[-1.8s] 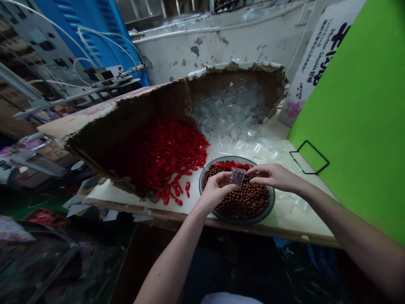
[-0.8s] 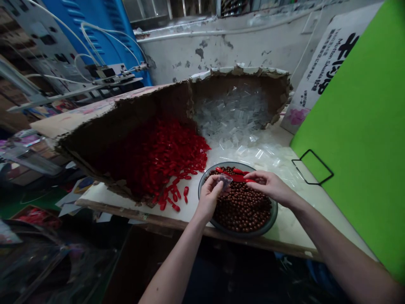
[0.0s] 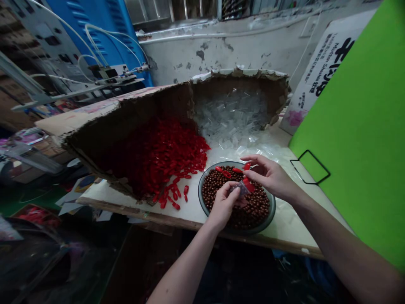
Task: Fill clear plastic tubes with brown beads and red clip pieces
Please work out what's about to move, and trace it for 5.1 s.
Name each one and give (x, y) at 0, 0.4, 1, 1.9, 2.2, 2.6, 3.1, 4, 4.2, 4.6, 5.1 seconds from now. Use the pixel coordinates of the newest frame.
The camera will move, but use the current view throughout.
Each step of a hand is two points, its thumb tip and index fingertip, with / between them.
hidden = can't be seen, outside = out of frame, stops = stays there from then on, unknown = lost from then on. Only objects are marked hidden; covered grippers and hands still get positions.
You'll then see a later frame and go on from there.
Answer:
clear plastic tube: (240, 191) (242, 191) (251, 200) (249, 207) (246, 209) (153, 243) hidden hidden hidden hidden hidden
red plastic clip cap: (247, 179) (248, 180) (257, 190) (255, 202) (252, 206) (158, 238) hidden hidden hidden hidden hidden
clear plastic tube: hidden hidden hidden hidden hidden hidden hidden (287, 194) (259, 201) (248, 197) (248, 185)
left hand: (241, 188)/(241, 187) (243, 189)/(244, 188) (252, 194)/(254, 195) (249, 191)/(244, 205) (248, 194)/(243, 209) (160, 238)/(156, 240) unknown
right hand: (245, 172)/(242, 161) (244, 174)/(240, 163) (253, 175)/(242, 169) (246, 168)/(231, 170) (246, 174)/(229, 174) (292, 204)/(291, 202) (272, 215)/(269, 205) (282, 192)/(280, 189) (255, 189)/(254, 189) (252, 194)/(244, 192) (249, 187)/(245, 187)

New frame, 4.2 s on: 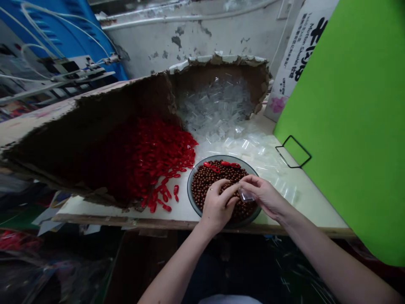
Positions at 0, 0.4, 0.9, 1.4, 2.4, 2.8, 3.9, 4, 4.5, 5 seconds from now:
clear plastic tube: (247, 194) (236, 192) (236, 178) (222, 185) (229, 176) (233, 183) (220, 178) (218, 179) (197, 177) (212, 177)
left hand: (233, 196)/(238, 184) (228, 196)/(230, 191) (217, 190)/(216, 177) (218, 190)/(219, 177) (232, 186)/(231, 173) (236, 194)/(237, 180) (223, 189)/(222, 176) (222, 187)/(221, 178) (197, 179)/(197, 177) (214, 180)/(215, 176)
right hand: (242, 182)/(242, 182) (240, 188)/(232, 186) (238, 180)/(233, 181) (226, 186)/(220, 184) (237, 179)/(229, 166) (240, 188)/(234, 178) (225, 172)/(221, 169) (222, 175)/(219, 171) (215, 170)/(215, 167) (222, 169)/(217, 162)

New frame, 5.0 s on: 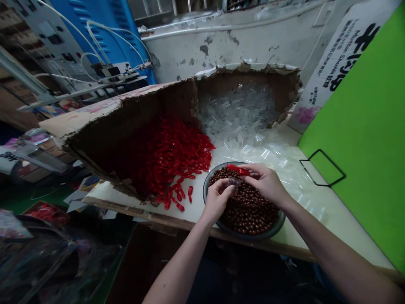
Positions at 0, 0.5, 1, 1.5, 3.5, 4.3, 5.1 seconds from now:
clear plastic tube: (232, 183) (240, 188) (243, 192) (247, 200) hidden hidden hidden
red plastic clip cap: (238, 170) (238, 177) (239, 178) (253, 183) hidden hidden hidden
clear plastic tube: hidden hidden hidden hidden hidden (258, 184) (237, 190)
left hand: (235, 186)/(235, 183) (245, 190)/(246, 186) (247, 191)/(249, 187) (252, 195)/(254, 194) (142, 259)/(141, 266) (224, 193)/(227, 184) (225, 195)/(230, 188)
right hand: (243, 176)/(238, 168) (251, 183)/(242, 177) (251, 188)/(245, 178) (260, 165)/(247, 167) (302, 225)/(290, 212) (261, 188)/(258, 182) (239, 194)/(236, 189)

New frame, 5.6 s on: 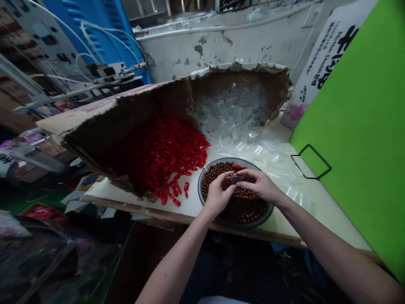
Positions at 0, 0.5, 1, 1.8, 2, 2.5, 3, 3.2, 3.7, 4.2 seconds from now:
red plastic clip cap: (239, 167) (239, 167) (239, 167) (238, 165) (237, 167) (242, 178) (243, 185) (242, 185) (245, 175) (247, 174)
left hand: (236, 186)/(234, 173) (238, 192)/(239, 177) (230, 192)/(231, 177) (226, 177)/(228, 175) (230, 178)/(231, 176) (233, 178)/(235, 173) (235, 181)/(239, 181) (235, 182)/(239, 182) (226, 172)/(238, 175) (235, 173)/(240, 179)
right hand: (238, 183)/(235, 176) (241, 187)/(237, 177) (244, 182)/(243, 181) (238, 165)/(234, 166) (238, 169)/(236, 166) (241, 172)/(237, 167) (240, 180)/(236, 175) (238, 180)/(235, 174) (267, 172)/(253, 166) (266, 146)/(242, 149)

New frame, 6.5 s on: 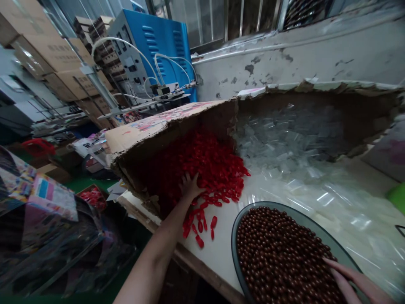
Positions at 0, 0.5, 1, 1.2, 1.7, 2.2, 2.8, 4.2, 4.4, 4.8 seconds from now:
handful of red clip caps: hidden (193, 174) (188, 170) (205, 174) (306, 252) (301, 251) (301, 251) (315, 251) (314, 245) (322, 259)
left hand: (207, 188)/(197, 172) (199, 179)/(197, 173) (194, 165)/(192, 164) (210, 171)/(207, 166) (306, 275)/(316, 249) (210, 209)/(203, 194) (214, 208)/(212, 204) (320, 290)/(325, 293) (316, 266)/(318, 267) (325, 276)/(329, 271)

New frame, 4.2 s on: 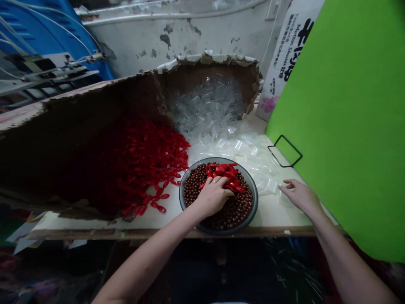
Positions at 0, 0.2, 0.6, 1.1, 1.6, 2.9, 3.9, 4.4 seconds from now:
clear plastic tube: (273, 186) (277, 187) (271, 180) (239, 184) (249, 192) hidden (219, 183) (228, 189)
clear plastic tube: hidden hidden hidden (231, 193) (192, 168) hidden hidden hidden
left hand: (230, 196)/(234, 196) (229, 185)/(231, 185) (224, 184)/(228, 181) (231, 203)/(232, 191) (196, 173)/(193, 167) (222, 206)/(214, 187) (218, 197)/(217, 177) (204, 198)/(206, 184)
right hand: (278, 184)/(283, 181) (276, 189)/(284, 182) (268, 186)/(271, 172) (245, 177)/(243, 174) (250, 193)/(250, 185) (229, 196)/(226, 199) (221, 191)/(217, 181) (233, 197)/(226, 190)

